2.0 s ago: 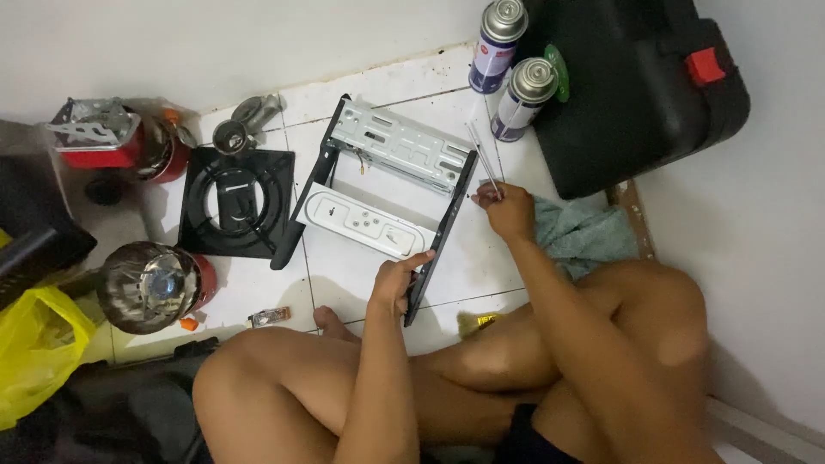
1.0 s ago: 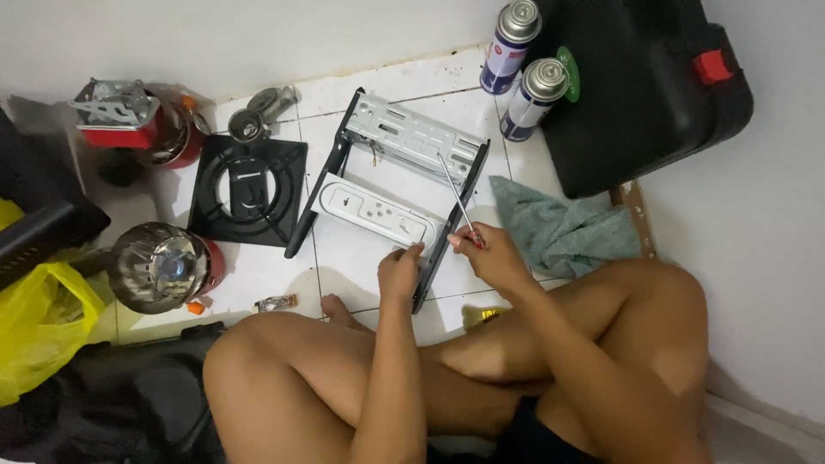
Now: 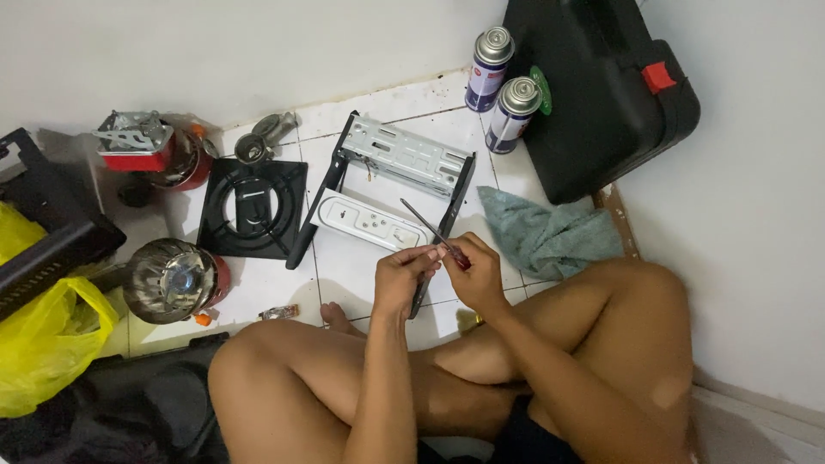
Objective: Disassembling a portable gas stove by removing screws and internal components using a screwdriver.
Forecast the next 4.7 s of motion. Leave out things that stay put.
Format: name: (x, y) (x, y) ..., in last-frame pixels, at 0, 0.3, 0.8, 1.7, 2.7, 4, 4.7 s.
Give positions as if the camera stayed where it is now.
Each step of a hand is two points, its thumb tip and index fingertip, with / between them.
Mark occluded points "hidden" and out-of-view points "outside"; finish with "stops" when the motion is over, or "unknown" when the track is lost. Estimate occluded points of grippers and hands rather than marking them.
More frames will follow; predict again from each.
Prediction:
red-handled screwdriver: (437, 235) (467, 218) (462, 263) (475, 269) (492, 254) (516, 225) (514, 227)
left hand: (435, 254)/(433, 251) (434, 248)/(434, 243) (405, 238)/(403, 231) (419, 244)/(420, 238) (411, 237)/(418, 236) (433, 249)/(421, 260) (445, 255)/(420, 265)
right hand: (442, 252)/(439, 253) (447, 245)/(449, 252) (478, 277)/(475, 279) (491, 283)/(490, 282) (511, 255)/(527, 243) (546, 222)/(564, 223) (540, 221)/(559, 222)

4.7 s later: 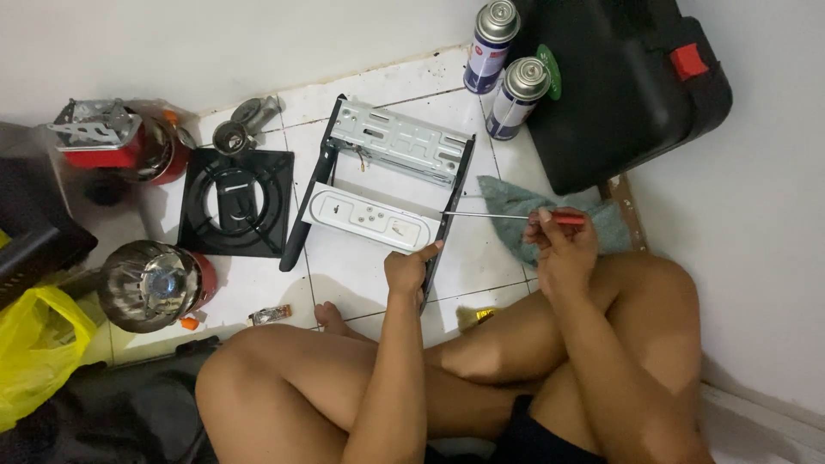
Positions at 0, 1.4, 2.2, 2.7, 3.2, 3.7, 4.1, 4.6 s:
red-handled screwdriver: (514, 217) (483, 220) (467, 220) (446, 225) stops
left hand: (441, 245)/(413, 254) (441, 254)/(424, 249) (442, 253)/(425, 248) (444, 253)/(431, 250) (446, 253)/(432, 249) (447, 253)/(432, 248) (449, 252)/(430, 245) (446, 252)/(427, 242)
right hand: (543, 211)/(562, 211) (482, 213)/(501, 202) (456, 224)/(476, 212) (456, 212)/(457, 199) (451, 207)/(449, 198) (448, 226)/(454, 195) (463, 202)/(473, 216) (469, 216)/(478, 222)

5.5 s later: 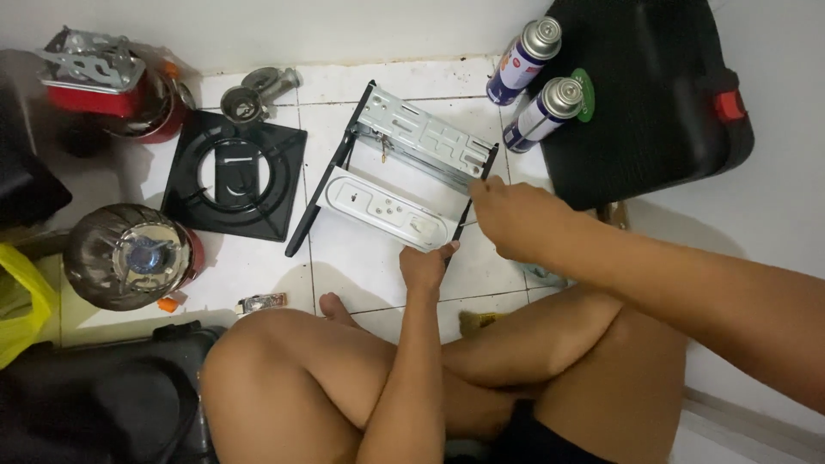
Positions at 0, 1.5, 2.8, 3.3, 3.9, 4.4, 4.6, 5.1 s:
red-handled screwdriver: (469, 224) (473, 222) (524, 208) (504, 175) (490, 177) (525, 204) (505, 217) (505, 279)
silver and black gas stove frame: (402, 180) (405, 178) (403, 176) (413, 176) (420, 175) stops
left hand: (455, 245)/(433, 237) (452, 247)/(426, 234) (451, 246)/(428, 235) (453, 233)/(419, 240) (417, 223)/(413, 218) (481, 239)/(477, 228) (470, 236)/(471, 230) (452, 227)/(458, 224)
right hand: (502, 224)/(492, 201) (499, 218)/(505, 222) (552, 218)/(548, 228) (479, 198)/(480, 193) (489, 195)/(487, 202) (488, 233)/(484, 237) (485, 238)/(482, 246) (520, 296)/(509, 292)

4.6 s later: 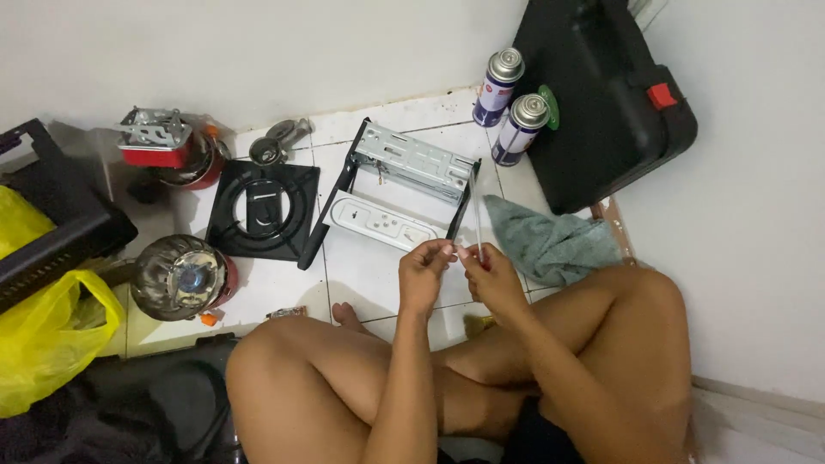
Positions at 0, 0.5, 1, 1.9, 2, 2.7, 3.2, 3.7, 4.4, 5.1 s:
red-handled screwdriver: (478, 229) (484, 286) (487, 287) (506, 254) (494, 254) (464, 254) (461, 256) (429, 262) (428, 264) (424, 268)
left hand: (450, 251)/(451, 245) (431, 243)/(437, 240) (429, 246)/(434, 244) (412, 261)/(410, 265) (418, 263)/(417, 267) (418, 268)/(419, 270) (419, 268)/(422, 271) (422, 270)/(424, 268) (427, 275)/(427, 272) (431, 283)/(426, 274)
right hand: (461, 251)/(461, 258) (498, 301)/(490, 299) (503, 304)/(494, 300) (514, 245)/(532, 238) (510, 242)/(519, 236) (468, 245)/(476, 239) (464, 247)/(474, 242) (433, 251)/(461, 248) (436, 255)/(437, 235) (435, 254)/(441, 253)

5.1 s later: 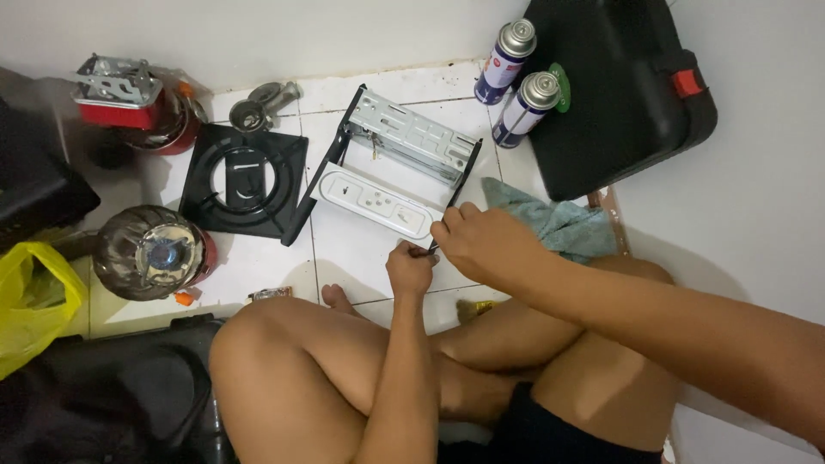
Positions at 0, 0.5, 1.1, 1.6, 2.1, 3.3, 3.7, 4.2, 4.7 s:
right hand: (448, 233)/(455, 232) (445, 242)/(445, 235) (464, 237)/(459, 232) (456, 224)/(471, 215) (465, 241)/(474, 250) (453, 229)/(456, 237) (460, 230)/(462, 232) (460, 230)/(462, 241) (464, 247)/(472, 260)

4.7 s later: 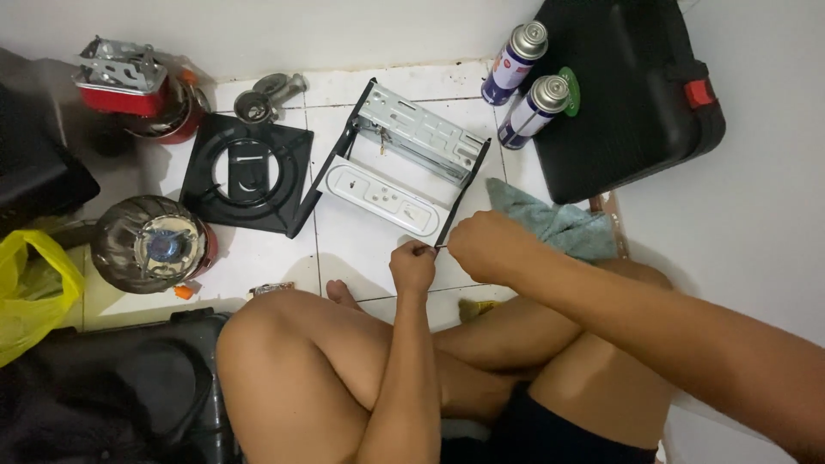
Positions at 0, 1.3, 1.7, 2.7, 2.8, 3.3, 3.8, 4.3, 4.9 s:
red-handled screwdriver: (443, 246) (509, 257) stops
silver and black gas stove frame: (398, 171) (401, 182) (402, 172) (410, 215) (406, 212) (399, 226) (391, 231) (400, 221) (399, 226)
left hand: (429, 253)/(430, 248) (356, 125)/(327, 138) (372, 118)/(340, 135) (341, 212)/(329, 206) (330, 212)/(328, 196) (360, 192)/(326, 196) (363, 201)/(350, 199) (375, 200)/(365, 191) (416, 189)/(413, 189)
right hand: (472, 246)/(481, 259) (478, 138)/(482, 167) (457, 153)/(480, 150) (439, 268)/(408, 256) (424, 286)/(399, 265) (404, 297)/(396, 284) (434, 194)/(434, 193) (432, 204)/(431, 198) (433, 205)/(429, 201)

